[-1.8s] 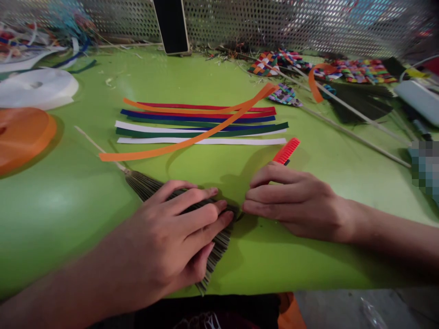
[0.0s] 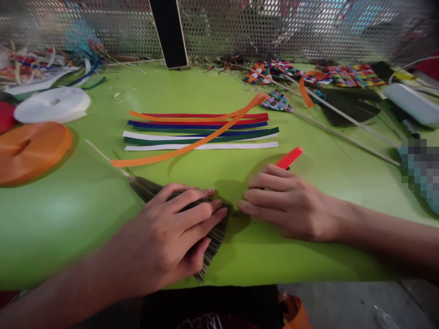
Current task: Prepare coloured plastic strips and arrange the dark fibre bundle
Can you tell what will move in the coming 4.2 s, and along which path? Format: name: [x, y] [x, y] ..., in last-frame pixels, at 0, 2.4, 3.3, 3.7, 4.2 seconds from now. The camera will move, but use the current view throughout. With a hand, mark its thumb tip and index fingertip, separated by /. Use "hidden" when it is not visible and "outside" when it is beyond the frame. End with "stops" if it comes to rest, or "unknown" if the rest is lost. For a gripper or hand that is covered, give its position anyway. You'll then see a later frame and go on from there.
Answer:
dark fibre bundle: [184, 207] [217, 173] [224, 167] stops
red utility knife: [283, 164] [342, 167] [344, 165] [329, 165] [328, 172]
left hand: [206, 234]/[232, 215] [228, 208]/[250, 153] [237, 218]/[249, 207] [237, 222]/[252, 208] [239, 219]/[253, 213]
right hand: [257, 215]/[244, 215] [415, 258]/[402, 259] [291, 201]/[273, 202] [286, 199]/[267, 202] [288, 202]/[275, 214]

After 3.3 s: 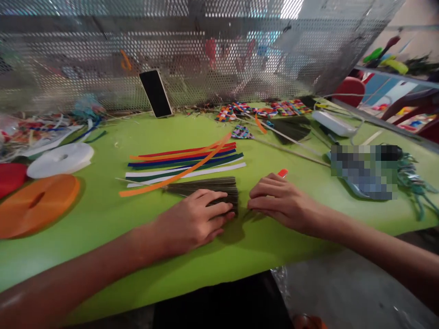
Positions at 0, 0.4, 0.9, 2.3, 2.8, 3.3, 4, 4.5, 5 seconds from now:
dark fibre bundle: [209, 189] [210, 190] [209, 188] [210, 188] [210, 186] [211, 185] [211, 186] [209, 187] [206, 204]
red utility knife: [279, 176] [274, 177] [274, 182] [265, 176] [265, 174] [264, 174] [276, 179] [282, 177] [292, 171]
left hand: [224, 229]/[233, 218] [225, 232]/[235, 218] [226, 229]/[236, 223] [223, 223]/[243, 217] [221, 221]/[245, 215] [219, 222]/[239, 213] [219, 221]/[240, 216] [215, 225]/[236, 214] [207, 218]/[223, 196]
right hand: [258, 207]/[249, 210] [257, 206]/[245, 211] [257, 208]/[252, 220] [254, 213]/[244, 213] [254, 203]/[243, 213] [254, 208]/[251, 220] [255, 211]/[257, 225] [261, 204]/[252, 213] [267, 152]/[262, 150]

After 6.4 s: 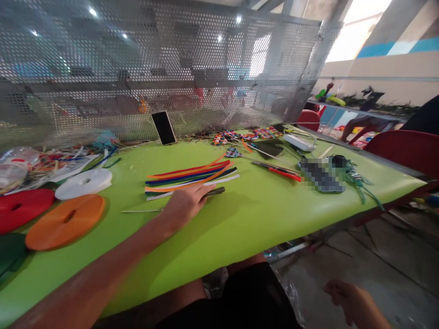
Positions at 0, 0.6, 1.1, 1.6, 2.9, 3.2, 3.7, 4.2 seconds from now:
dark fibre bundle: [202, 196] [202, 192] [204, 198] [192, 179] [189, 184] [190, 185] [192, 194] [191, 189]
left hand: [206, 196]/[215, 188] [202, 195]/[214, 180] [197, 198]/[212, 192] [192, 183]/[197, 180] [199, 186]/[198, 182] [199, 190]/[199, 183] [198, 203]/[198, 199] [196, 199]/[202, 192]

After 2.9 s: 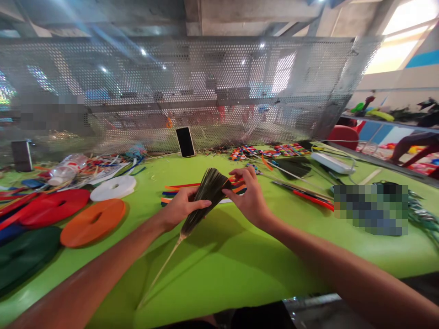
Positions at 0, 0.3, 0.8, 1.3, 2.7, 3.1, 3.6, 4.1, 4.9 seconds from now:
dark fibre bundle: [204, 198] [205, 200] [206, 209] [206, 205] [210, 206] stops
left hand: [214, 203]/[214, 197] [214, 207]/[215, 199] [212, 220]/[212, 216] [210, 216]/[217, 208] [216, 215]/[218, 207] [216, 216]/[219, 206] [215, 216]/[219, 205] [215, 218]/[220, 208] [213, 218]/[216, 211]
right hand: [225, 189]/[228, 180] [225, 190]/[225, 193] [227, 204]/[228, 207] [230, 199]/[230, 197] [235, 201]/[234, 192] [236, 205]/[234, 193] stops

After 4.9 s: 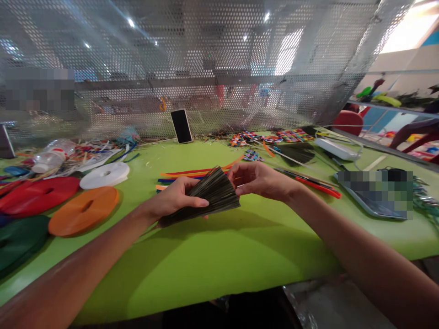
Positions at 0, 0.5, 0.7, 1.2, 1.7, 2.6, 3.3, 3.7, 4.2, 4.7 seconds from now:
dark fibre bundle: [209, 193] [209, 195] [210, 196] [209, 194] [205, 181] [206, 181] [208, 181] [207, 182] [210, 178] [210, 177]
left hand: [211, 206]/[214, 198] [210, 207]/[214, 200] [210, 207]/[215, 200] [212, 203]/[218, 191] [218, 190]/[223, 189] [214, 199]/[222, 195] [217, 202]/[226, 198] [218, 205]/[227, 202] [213, 194]/[224, 193] [215, 194]/[224, 193]
right hand: [237, 195]/[233, 183] [237, 195]/[233, 185] [238, 195]/[234, 185] [236, 194]/[231, 181] [227, 190]/[223, 174] [227, 191]/[225, 175] [225, 191]/[223, 178] [224, 191]/[223, 178] [226, 190]/[226, 174] [226, 189]/[227, 174]

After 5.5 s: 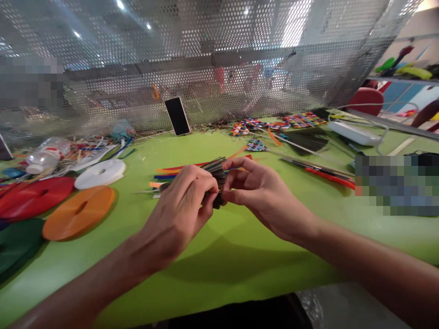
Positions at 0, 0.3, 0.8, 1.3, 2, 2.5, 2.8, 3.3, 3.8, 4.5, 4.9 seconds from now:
dark fibre bundle: [208, 170] [209, 171] [207, 170] [208, 169] [205, 166] [203, 166] [204, 165] [205, 164] [206, 168] [206, 176] [195, 195]
long orange plastic strip: [158, 185] [158, 185] [169, 173] [171, 169] [223, 212] [222, 214] [223, 212] [224, 214] [224, 216] [223, 215] [202, 177]
left hand: [211, 194]/[220, 194] [211, 192]/[220, 193] [211, 197]/[221, 199] [209, 196]/[221, 192] [210, 197]/[223, 195] [211, 197]/[222, 198] [209, 194]/[221, 194] [210, 193]/[222, 191] [209, 192]/[221, 187] [212, 193]/[219, 192] [189, 183]/[187, 184]
right hand: [222, 197]/[225, 171] [221, 193]/[225, 170] [218, 196]/[224, 172] [219, 196]/[225, 171] [219, 198]/[222, 172] [215, 198]/[221, 175] [215, 195]/[222, 174] [214, 198]/[221, 172] [221, 197]/[223, 170] [225, 192]/[223, 189] [232, 180]/[228, 182]

